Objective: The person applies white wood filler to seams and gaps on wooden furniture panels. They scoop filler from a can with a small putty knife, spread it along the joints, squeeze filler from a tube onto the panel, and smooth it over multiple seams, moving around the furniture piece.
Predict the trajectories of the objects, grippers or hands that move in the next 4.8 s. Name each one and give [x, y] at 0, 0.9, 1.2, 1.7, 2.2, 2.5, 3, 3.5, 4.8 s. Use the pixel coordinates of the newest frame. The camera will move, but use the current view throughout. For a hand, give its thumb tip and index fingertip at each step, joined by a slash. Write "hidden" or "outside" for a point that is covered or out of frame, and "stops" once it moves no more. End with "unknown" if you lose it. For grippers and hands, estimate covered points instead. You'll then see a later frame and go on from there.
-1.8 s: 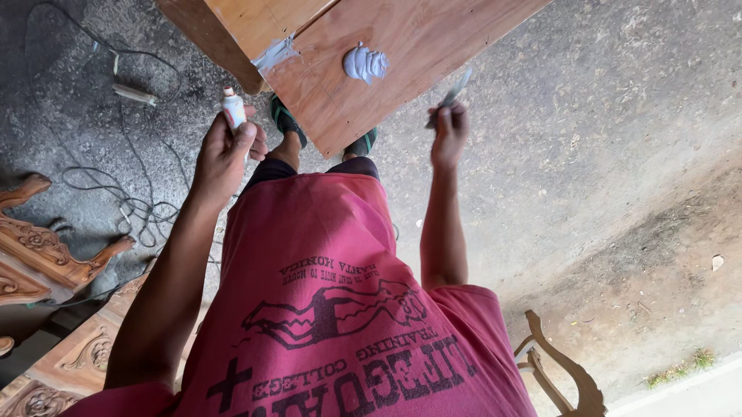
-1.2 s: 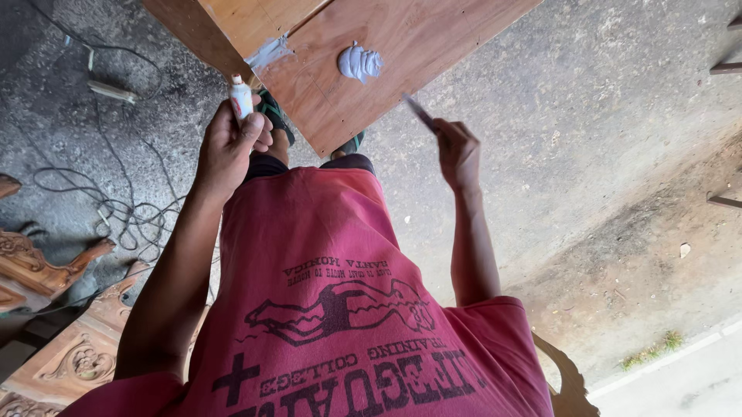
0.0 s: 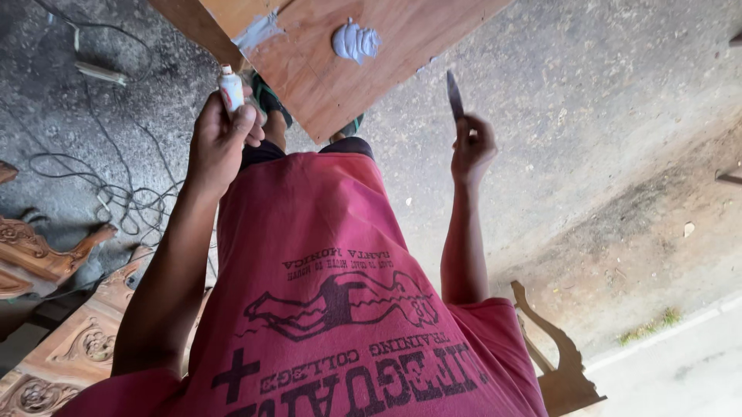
small white tube: [232, 90] [230, 79] [237, 82] [222, 91] [257, 96] [288, 75] [258, 93] [261, 96] [244, 84]
narrow metal putty knife: [456, 100] [429, 93] [402, 58] [457, 68] [416, 78] [452, 106] [341, 126] [308, 127] [295, 117]
left hand: [251, 106]/[251, 91] [250, 98]/[248, 80] [255, 101]/[254, 83] [239, 103]/[241, 88] [257, 95]/[258, 79] [286, 91]/[288, 67] [261, 102]/[255, 82] [265, 99]/[256, 87] [240, 86]/[234, 77]
right hand: [461, 120]/[462, 118] [444, 105]/[444, 95] [420, 81]/[416, 71] [449, 85]/[451, 77] [417, 92]/[416, 86] [450, 125]/[452, 117] [372, 152]/[368, 139] [343, 154]/[341, 136] [329, 144]/[327, 125]

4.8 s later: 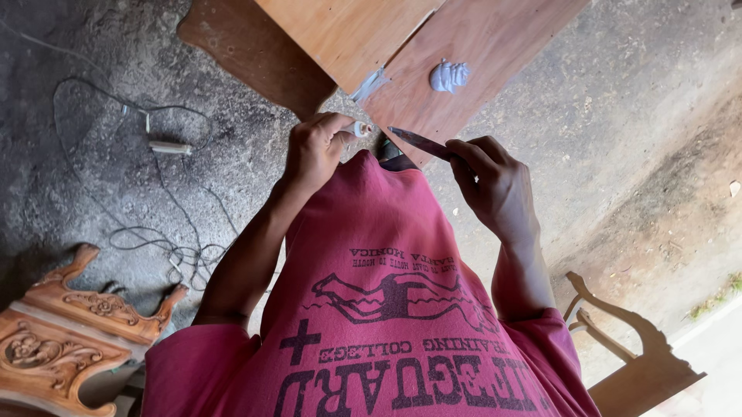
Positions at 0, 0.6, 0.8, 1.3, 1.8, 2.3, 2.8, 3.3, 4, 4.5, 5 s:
small white tube: [358, 129] [348, 135] [356, 136] [361, 135] [359, 135] [361, 136] [319, 117] [267, 137] [223, 195] [237, 182] [239, 193]
narrow metal putty knife: [422, 144] [400, 146] [402, 147] [405, 148] [401, 148] [402, 148] [463, 100] [479, 91] [469, 88] [457, 95] [446, 95]
left hand: [354, 131]/[351, 124] [342, 138]/[342, 131] [348, 138]/[348, 130] [356, 139]/[353, 129] [354, 138]/[353, 128] [357, 138]/[354, 132] [328, 123]/[321, 111] [282, 140]/[266, 136] [237, 192]/[223, 195] [251, 181]/[237, 185] [253, 190]/[238, 195]
right hand: [453, 160]/[451, 145] [429, 157]/[424, 143] [432, 159]/[427, 145] [433, 161]/[429, 148] [431, 163]/[424, 150] [431, 164]/[426, 151] [478, 120]/[475, 111] [485, 109]/[478, 104] [484, 113]/[476, 101] [479, 112]/[470, 101] [475, 111]/[467, 100]

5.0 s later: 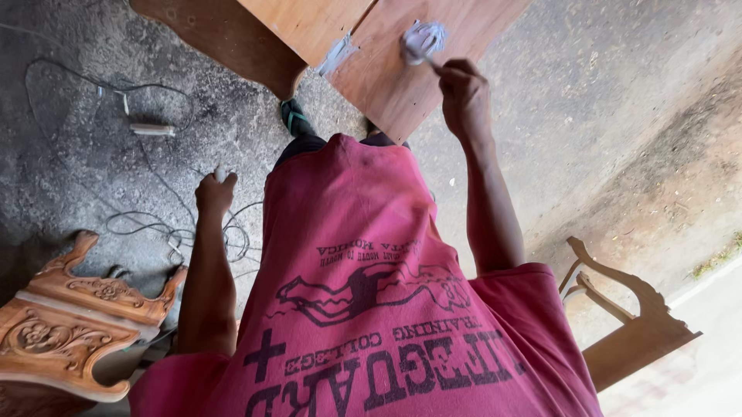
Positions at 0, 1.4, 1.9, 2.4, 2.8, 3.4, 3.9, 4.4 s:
narrow metal putty knife: [428, 60] [447, 46] [451, 39] [419, 85] [449, 50] [454, 50] [450, 42] [435, 62]
left hand: [235, 171]/[221, 177] [246, 167]/[230, 162] [247, 167]/[231, 162] [246, 174]/[232, 173] [247, 167]/[236, 169] [248, 178]/[237, 179] [250, 171]/[242, 166] [250, 176]/[243, 169]
right hand: [460, 77]/[452, 65] [466, 70]/[459, 58] [478, 63]/[464, 52] [438, 96]/[434, 86] [465, 74]/[458, 71] [467, 66]/[459, 66] stops

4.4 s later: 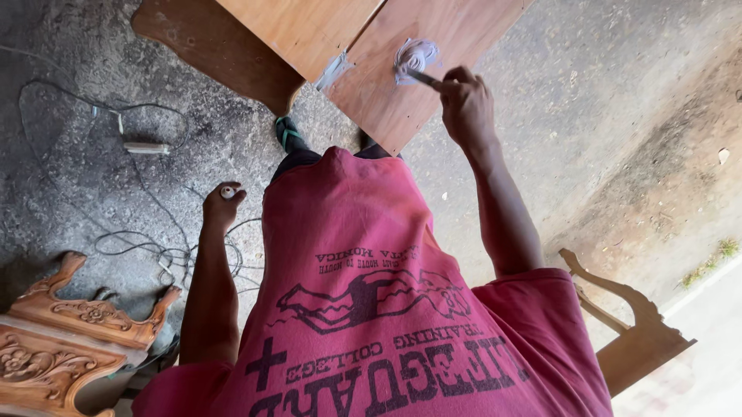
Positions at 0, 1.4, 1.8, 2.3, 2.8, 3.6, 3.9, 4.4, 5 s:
small white tube: [227, 192] [233, 195] [227, 194] [222, 188] [229, 199] [377, 270] [421, 247] [492, 228] [521, 192]
narrow metal putty knife: [424, 79] [436, 60] [442, 64] [429, 72] [425, 80] [432, 28] [425, 15] [403, 22] outside
left hand: [245, 191]/[238, 185] [251, 194]/[244, 186] [246, 192]/[239, 186] [241, 187]/[234, 181] [247, 193]/[238, 187] [384, 257]/[375, 257] [426, 238]/[418, 240] [493, 216]/[485, 218] [521, 180]/[512, 186]
right hand: [456, 82]/[445, 79] [459, 76]/[451, 80] [456, 75]/[449, 79] [455, 73]/[441, 71] [451, 76]/[442, 77] [457, 9]/[446, 13] outside/[436, 3] outside/[411, 8] outside

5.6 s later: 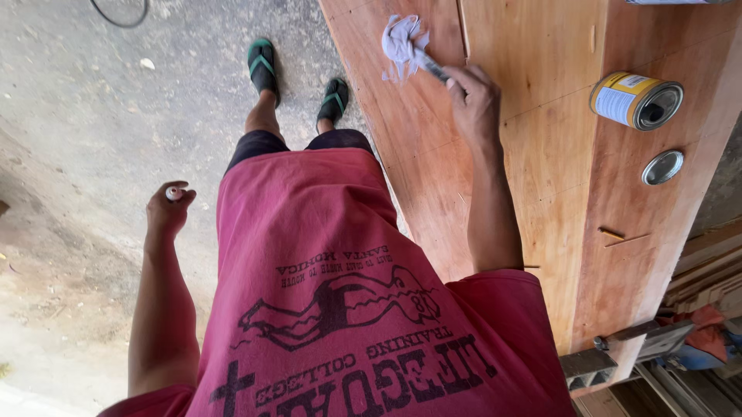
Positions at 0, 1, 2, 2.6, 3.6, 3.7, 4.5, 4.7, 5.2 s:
small white tube: [175, 193] [167, 178] [180, 195] [186, 198] [183, 199] [185, 197] [182, 198] [181, 195] [177, 186]
narrow metal putty knife: [431, 66] [423, 68] [483, 4] outside [484, 6] outside [477, 11] [498, 19] [423, 72]
left hand: [193, 193]/[185, 184] [187, 178]/[178, 168] [200, 194]/[190, 185] [207, 197]/[196, 189] [204, 198]/[193, 190] [205, 196]/[194, 187] [201, 195]/[191, 187] [199, 192]/[190, 184] [197, 185]/[186, 177]
right hand: [455, 77]/[449, 62] [448, 89]/[443, 78] [495, 23]/[494, 7] [502, 27]/[491, 2] [504, 36]/[495, 18] [502, 30]/[492, 10] [506, 33]/[497, 18] [514, 57]/[503, 35] [455, 88]/[444, 75]

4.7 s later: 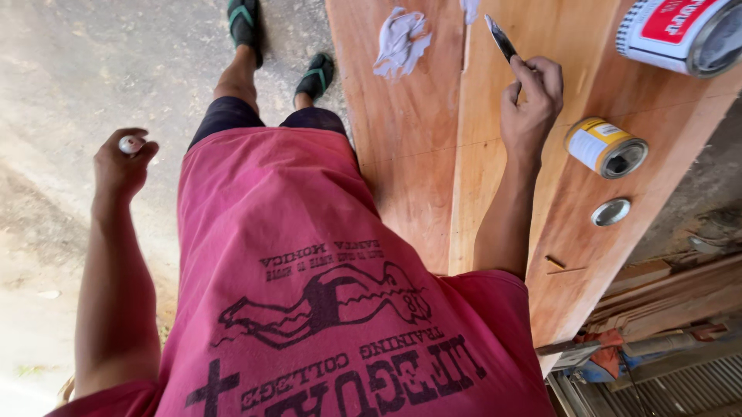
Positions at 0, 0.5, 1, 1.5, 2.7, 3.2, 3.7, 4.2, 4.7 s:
narrow metal putty knife: [503, 42] [422, 75] [412, 60] [477, 58] [487, 44] [502, 43] [505, 50] [507, 56] [426, 72]
right hand: [509, 83]/[505, 59] [449, 99]/[442, 84] [441, 89]/[431, 71] [492, 81]/[490, 61] [505, 77]/[499, 57] [508, 59]/[501, 29] [523, 49]/[522, 37] [521, 88]/[516, 66] [455, 98]/[448, 81]

